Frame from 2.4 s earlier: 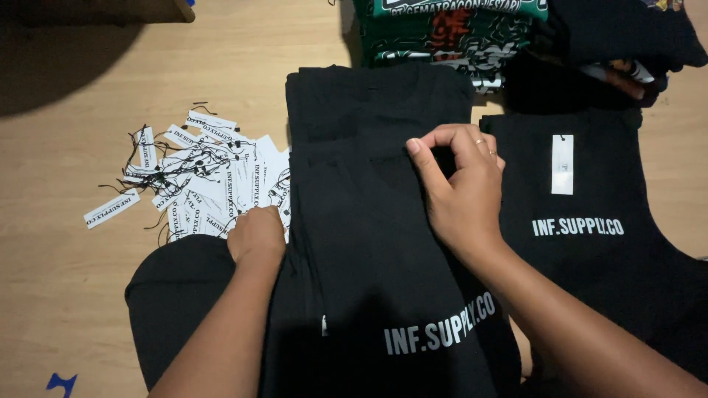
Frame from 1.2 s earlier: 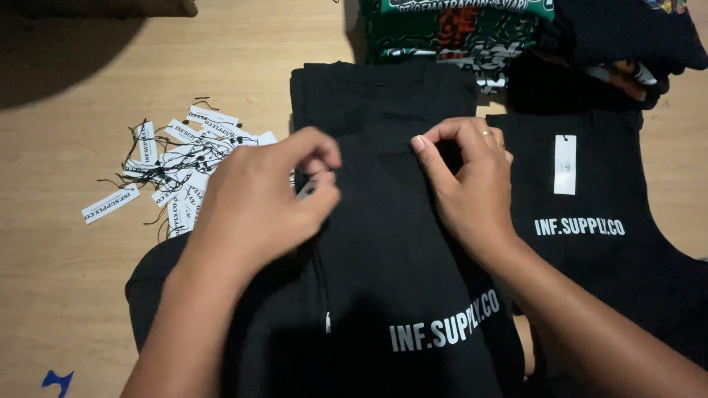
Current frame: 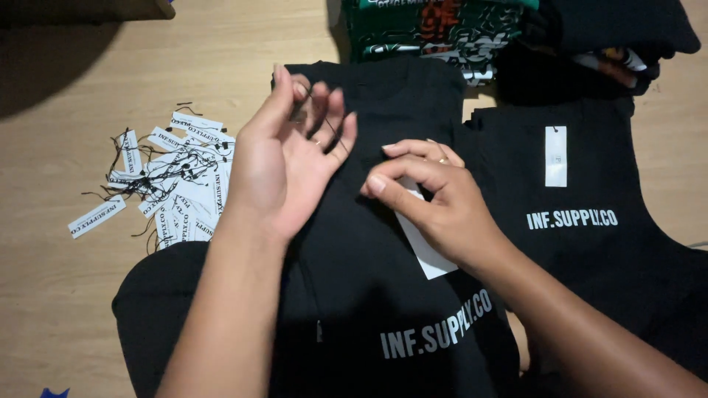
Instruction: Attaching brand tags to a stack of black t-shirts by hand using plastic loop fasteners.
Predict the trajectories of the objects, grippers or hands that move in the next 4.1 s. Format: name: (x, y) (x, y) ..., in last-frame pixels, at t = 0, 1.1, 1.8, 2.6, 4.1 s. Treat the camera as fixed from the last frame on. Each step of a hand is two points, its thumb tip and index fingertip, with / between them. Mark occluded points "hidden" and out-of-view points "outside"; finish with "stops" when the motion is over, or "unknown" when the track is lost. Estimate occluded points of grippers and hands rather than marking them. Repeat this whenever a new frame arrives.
left hand: (282, 70)/(297, 93) (370, 131)/(372, 124) (381, 146)/(378, 144) (395, 148)/(397, 145) (395, 145)/(387, 154)
right hand: (374, 185)/(367, 193) (383, 154)/(383, 142) (408, 154)/(396, 147) (410, 150)/(415, 150) (409, 154)/(410, 149)

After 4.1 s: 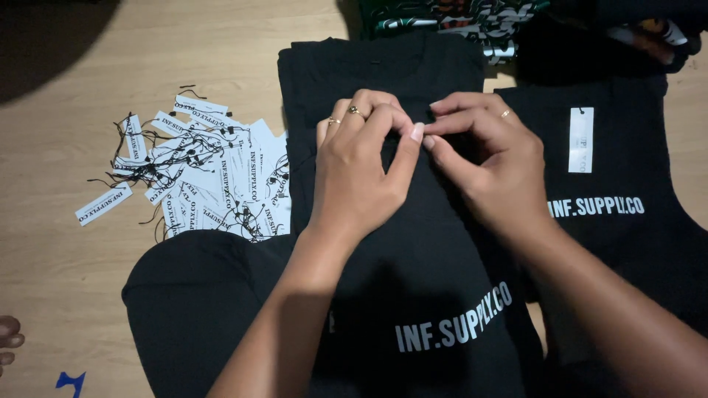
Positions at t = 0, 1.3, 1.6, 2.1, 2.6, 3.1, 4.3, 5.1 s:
left hand: (415, 128)/(406, 138) (415, 131)/(411, 134) (417, 133)/(415, 134) (427, 135)/(424, 134) (425, 134)/(423, 132) (417, 132)/(414, 131) stops

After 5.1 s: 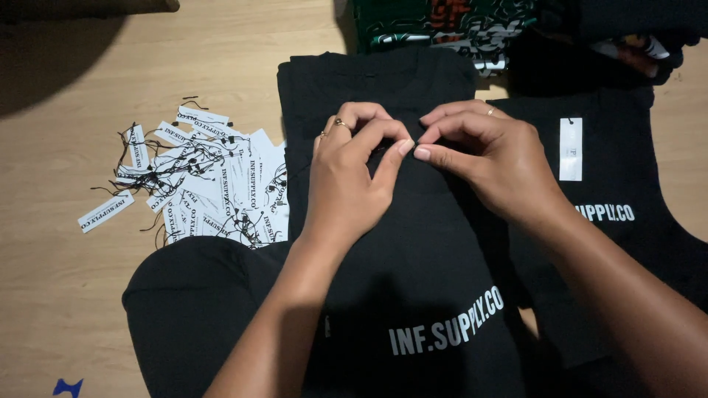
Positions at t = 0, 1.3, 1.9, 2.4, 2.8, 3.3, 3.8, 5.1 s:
right hand: (420, 154)/(424, 143) (418, 140)/(419, 137) (426, 143)/(426, 139) (424, 140)/(424, 141) (419, 143)/(423, 145) (423, 143)/(423, 138) (423, 139)/(420, 129) (426, 136)/(430, 136)

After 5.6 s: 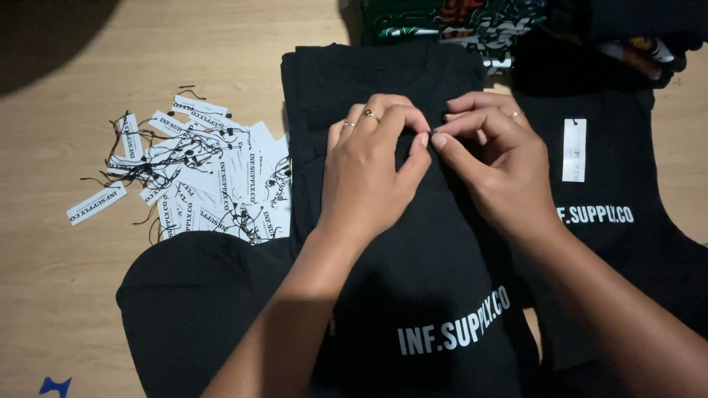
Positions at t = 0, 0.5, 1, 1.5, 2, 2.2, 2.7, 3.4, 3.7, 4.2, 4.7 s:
white brand hang tag with black loop string: hidden hidden hidden hidden (286, 142) (307, 181) (357, 272) (413, 215) (472, 218) (466, 225) (422, 228)
left hand: (420, 140)/(420, 135) (421, 142)/(421, 136) (422, 144)/(420, 137) (420, 141)/(420, 136) (410, 145)/(384, 146) (390, 149)/(365, 145) (410, 146)/(390, 178) (448, 179)/(448, 185) (449, 161)/(442, 173) (462, 202)/(416, 189) (428, 177)/(421, 165)
right hand: (438, 135)/(441, 134) (434, 144)/(442, 141) (436, 136)/(440, 140) (439, 136)/(441, 135) (470, 107)/(469, 106) (460, 106)/(462, 107) (475, 101)/(471, 100) (464, 120)/(465, 124) (453, 135)/(456, 139) (433, 166)/(445, 141) (440, 158)/(442, 163)

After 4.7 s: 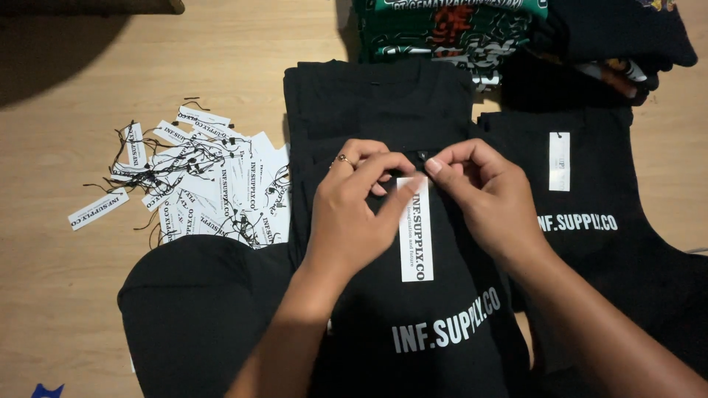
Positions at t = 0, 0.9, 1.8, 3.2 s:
white brand hang tag with black loop string: (415, 229) (410, 211) (414, 208) (405, 218)
left hand: (419, 180)/(413, 169) (425, 182)/(422, 169) (437, 202)/(431, 175) (446, 232)/(442, 222)
right hand: (431, 165)/(433, 170) (447, 205)/(451, 210) (449, 164)/(469, 191) (440, 173)/(437, 155)

